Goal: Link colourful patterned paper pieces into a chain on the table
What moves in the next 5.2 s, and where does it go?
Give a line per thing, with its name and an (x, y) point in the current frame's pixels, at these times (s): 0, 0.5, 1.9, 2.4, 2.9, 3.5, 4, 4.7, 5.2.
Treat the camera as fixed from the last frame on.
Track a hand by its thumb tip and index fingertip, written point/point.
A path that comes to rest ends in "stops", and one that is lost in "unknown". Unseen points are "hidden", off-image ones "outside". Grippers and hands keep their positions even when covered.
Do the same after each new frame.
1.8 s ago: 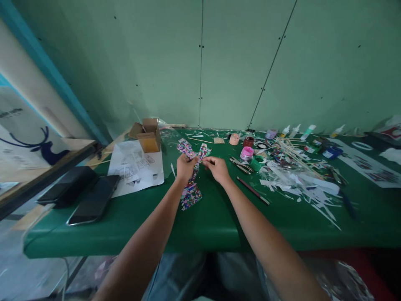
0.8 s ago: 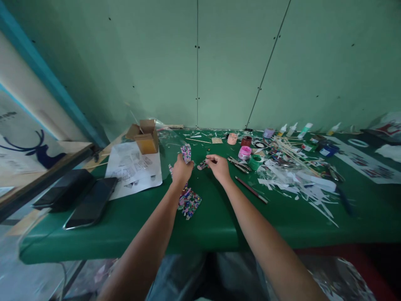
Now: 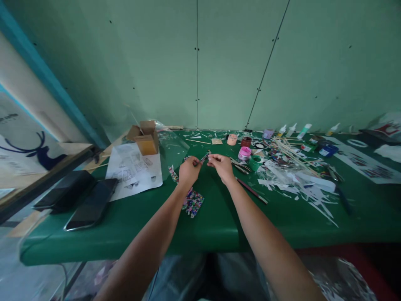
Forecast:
long colourful patterned paper cutout: (189, 194) (189, 194) (189, 194) (189, 194) (189, 194) (189, 194) (189, 194) (186, 183) (192, 179)
small colourful patterned paper piece: (204, 157) (194, 149) (205, 155) (198, 150) (199, 150) (202, 153) (203, 152) (209, 153) (213, 152)
left hand: (200, 163)/(199, 163) (197, 155)/(196, 158) (204, 162)/(204, 164) (200, 158)/(199, 158) (200, 158)/(200, 160) (202, 160)/(201, 162) (202, 160)/(202, 161) (191, 168)/(184, 166) (198, 162)/(195, 162)

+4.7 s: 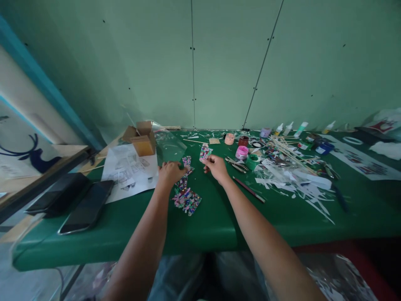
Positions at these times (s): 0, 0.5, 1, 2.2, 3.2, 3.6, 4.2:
long colourful patterned paper cutout: (184, 184) (189, 179) (195, 176) (195, 177) (192, 177) stops
left hand: (188, 168)/(181, 166) (195, 162)/(192, 162) (196, 157)/(194, 159) (198, 161)/(195, 164) (197, 158)/(195, 160) (198, 159)/(197, 160) (197, 161)/(195, 163)

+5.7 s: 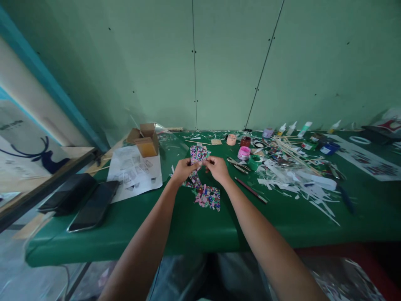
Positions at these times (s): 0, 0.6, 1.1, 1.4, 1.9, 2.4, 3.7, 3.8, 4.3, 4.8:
long colourful patterned paper cutout: (196, 179) (187, 174) (191, 175) (191, 176) (195, 176) (195, 181) (207, 148) (207, 144) (202, 144) (208, 146)
small colourful patterned paper piece: (204, 155) (185, 153) (188, 150) (190, 149) (195, 151) (196, 154) hidden hidden hidden hidden
left hand: (200, 163)/(196, 167) (188, 155)/(187, 158) (192, 155)/(191, 157) (193, 156)/(191, 159) (198, 157)/(196, 160) (200, 159)/(198, 161) (202, 169)/(197, 159) (195, 161)/(190, 156) (183, 152)/(179, 153) (206, 175)/(207, 169)
right hand: (203, 161)/(204, 166) (210, 153)/(206, 150) (210, 155)/(209, 153) (213, 160)/(211, 156) (280, 131)/(278, 129) (321, 150)/(316, 152) (230, 145)/(232, 148) (232, 145)/(235, 147) (217, 153)/(218, 156) (221, 149)/(222, 151)

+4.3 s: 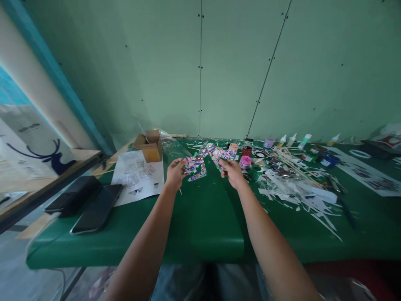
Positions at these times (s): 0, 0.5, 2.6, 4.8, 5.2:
long colourful patterned paper cutout: (206, 152) (211, 154) (187, 160) (174, 155) (174, 155)
small metal snips: hidden hidden (232, 171) (212, 171) (212, 172)
left hand: (187, 159)/(183, 160) (208, 182)/(210, 176) (201, 168)/(191, 160) (190, 162)/(176, 155) (190, 162)/(175, 155)
right hand: (220, 161)/(221, 165) (224, 158)/(225, 160) (236, 174)/(236, 174) (209, 173)/(213, 180) (210, 174)/(214, 181)

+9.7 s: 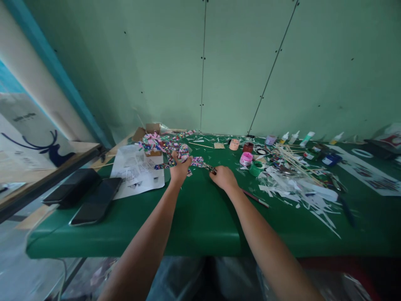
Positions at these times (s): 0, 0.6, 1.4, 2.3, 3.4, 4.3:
long colourful patterned paper cutout: (175, 149) (175, 148) (179, 150) (194, 168) (188, 175) (193, 177)
small metal snips: (211, 170) (211, 169) (216, 166) (217, 167) (213, 166) (218, 159)
left hand: (190, 157)/(177, 152) (190, 157)/(177, 149) (196, 161)/(182, 151) (191, 158)/(185, 169) (201, 163)/(201, 160) (205, 167)/(206, 163)
right hand: (212, 173)/(214, 177) (211, 172)/(215, 177) (216, 169)/(218, 173) (218, 170)/(221, 173) (214, 169)/(216, 172) (209, 167)/(208, 166)

